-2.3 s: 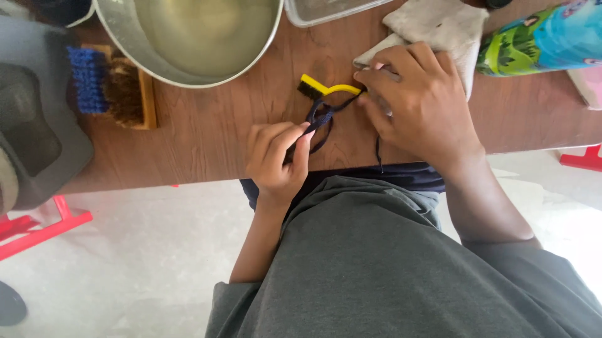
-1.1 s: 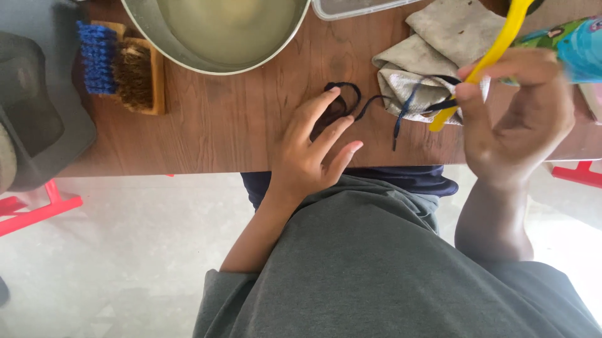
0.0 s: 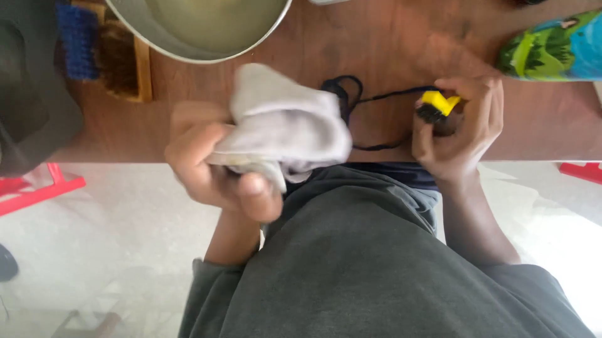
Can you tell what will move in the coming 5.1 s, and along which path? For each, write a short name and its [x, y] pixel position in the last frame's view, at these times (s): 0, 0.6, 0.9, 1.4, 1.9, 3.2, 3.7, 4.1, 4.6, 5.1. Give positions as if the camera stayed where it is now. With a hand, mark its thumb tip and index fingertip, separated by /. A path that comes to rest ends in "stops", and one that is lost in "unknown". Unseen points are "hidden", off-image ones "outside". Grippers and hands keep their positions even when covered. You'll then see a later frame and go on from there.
yellow-handled cleaning brush: [440, 104] [400, 102] [399, 104] [407, 107] [396, 127] [439, 64] outside outside outside outside
dark navy shoelace: [353, 101] [338, 97] stops
off-white cloth rag: [280, 127] [186, 90] [234, 81] [363, 54] [323, 62] [233, 121] stops
left hand: [251, 171]/[229, 133] [201, 109]/[177, 120] [251, 103]/[223, 66] [359, 102]/[377, 54] [302, 108]/[332, 67] [307, 116]/[321, 91] outside outside outside outside
right hand: [428, 100]/[442, 86] [399, 102]/[397, 87] [394, 95]/[392, 93] [406, 109]/[406, 79] [391, 120]/[383, 93] [452, 84]/[458, 66] outside outside [308, 2]/outside outside

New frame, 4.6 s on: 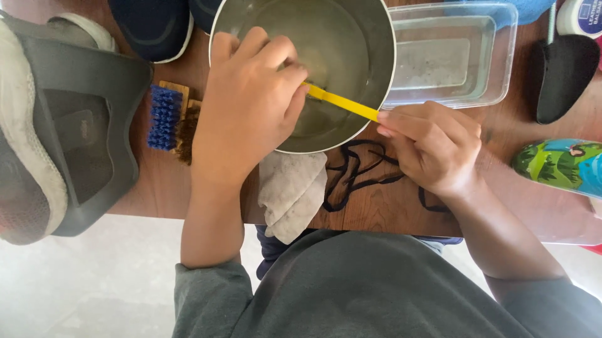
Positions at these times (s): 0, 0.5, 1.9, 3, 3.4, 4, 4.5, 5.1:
yellow-handled cleaning brush: [357, 108] [375, 99] [469, 104] [480, 100] [439, 150] [408, 207] [404, 205] [474, 250]
dark navy shoelace: [362, 172] [362, 172] [362, 172] [362, 172] [362, 172] [370, 158] [367, 172] [415, 180]
left hand: [303, 79]/[301, 77] [307, 52]/[309, 48] [414, 101]/[393, 120] [445, 106]/[413, 128] [376, 192]/[386, 191] [354, 179]/[376, 176] [368, 187]/[375, 196] [437, 199]/[446, 195]
right hand: [384, 119]/[386, 118] [421, 121]/[420, 121] [506, 140]/[506, 137] [537, 137]/[539, 103] [460, 158]/[462, 138] [402, 168]/[406, 162] [396, 167]/[406, 153] [411, 183]/[418, 179]

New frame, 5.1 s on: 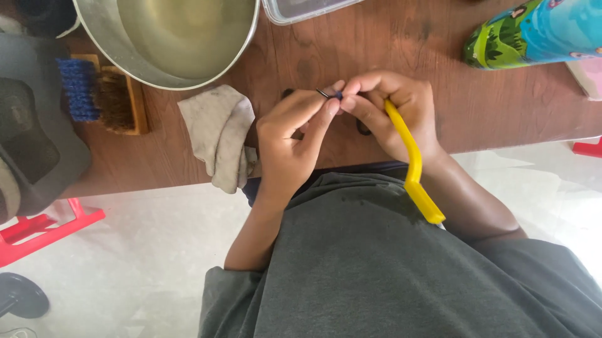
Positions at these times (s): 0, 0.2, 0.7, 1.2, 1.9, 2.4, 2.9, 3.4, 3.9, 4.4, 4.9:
yellow-handled cleaning brush: [414, 158] [421, 148] [414, 150] [400, 118] [379, 58] [356, 100] [368, 70] [371, 82] [374, 78] [369, 59] [374, 61]
dark navy shoelace: [339, 97] [336, 98] [309, 116] [308, 113] [324, 79] [331, 87] [321, 100] [320, 104] [312, 119] [320, 107] [323, 113]
left hand: [336, 100]/[346, 94] [339, 103]/[346, 96] [188, 103]/[204, 103] [223, 119]/[232, 118] [314, 117]/[298, 87] [306, 135]/[288, 119] [302, 140]/[287, 126] [296, 152]/[279, 131] [255, 172]/[255, 167] [319, 118]/[334, 121] [322, 147]/[311, 118]
right hand: [335, 100]/[340, 94] [337, 102]/[343, 92] [337, 118]/[356, 129] [361, 67]/[376, 80] [418, 41]/[391, 54] [373, 56]/[388, 72] [413, 18]/[432, 55] [391, 45]/[427, 84] [402, 41]/[431, 82] [401, 53]/[417, 78] [406, 55]/[411, 70]

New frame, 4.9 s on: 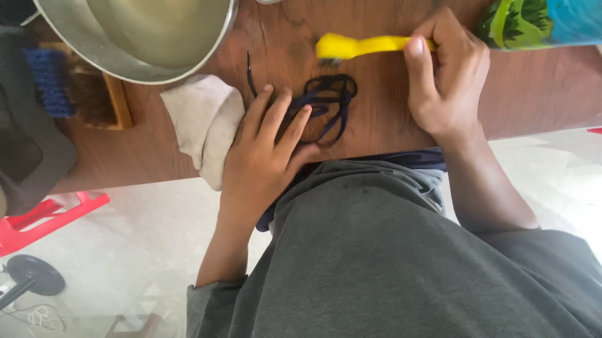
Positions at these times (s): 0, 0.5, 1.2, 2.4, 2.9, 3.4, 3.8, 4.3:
yellow-handled cleaning brush: [376, 44] [373, 122] [354, 126] [388, 132] [391, 71] [352, 102] [337, 82] [364, 41]
dark navy shoelace: [320, 103] [343, 81] [327, 92] [329, 97] [322, 94] [334, 88] [326, 87] [331, 68]
left hand: [319, 141]/[306, 110] [332, 105]/[335, 90] [306, 112]/[333, 88] [299, 101]/[351, 83] [302, 119]/[294, 69] [302, 115]/[298, 111] [293, 109]/[296, 113] [289, 113]/[294, 119]
right hand: [413, 38]/[419, 54] [357, 100]/[360, 68] [356, 83]/[340, 85] [352, 97]/[387, 93] [413, 76]/[404, 59] [369, 82]/[373, 76] [351, 22]/[363, 50] outside/[428, 32]

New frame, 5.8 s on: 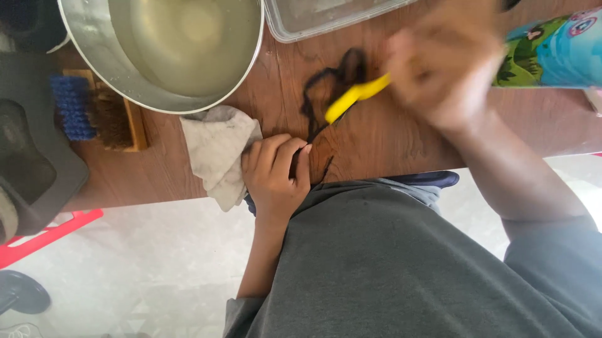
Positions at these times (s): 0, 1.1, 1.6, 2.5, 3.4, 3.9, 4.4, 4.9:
yellow-handled cleaning brush: [369, 89] [360, 104] [366, 110] [375, 95] [384, 74] [404, 70] [400, 63] [398, 80]
dark navy shoelace: [329, 89] [342, 101] [342, 108] [357, 103] [354, 100] [355, 97] [349, 95] [344, 121]
left hand: [305, 142]/[304, 146] [330, 153]/[331, 118] [317, 130]/[326, 131] [312, 133]/[323, 131] [311, 137]/[313, 152] [309, 135]/[309, 157] [308, 138]/[307, 160] [290, 160]/[298, 159]
right hand: [401, 33]/[405, 61] [361, 56]/[391, 75] [391, 52]/[407, 83] [387, 38]/[418, 67] [419, 18]/[435, 56] [440, 13]/[467, 55] [437, 9]/[463, 51] [433, 18]/[471, 71]

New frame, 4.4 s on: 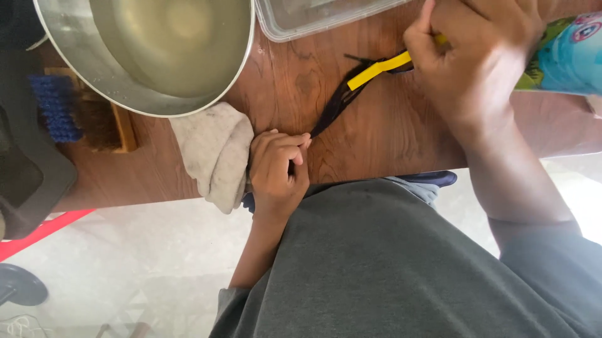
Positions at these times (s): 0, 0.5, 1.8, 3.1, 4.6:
yellow-handled cleaning brush: [395, 62] [392, 81] [385, 77] [359, 117] [354, 89]
dark navy shoelace: [342, 96] [338, 122] [342, 69] [348, 99] [328, 108]
left hand: [300, 139]/[299, 162] [282, 161]/[290, 160] [330, 98]/[335, 93] [330, 117]/[335, 108] [319, 120]/[294, 105]
right hand: [435, 6]/[460, 51] [430, 16]/[468, 73] [382, 56]/[358, 46] [369, 89]/[345, 86] [365, 36]/[391, 71]

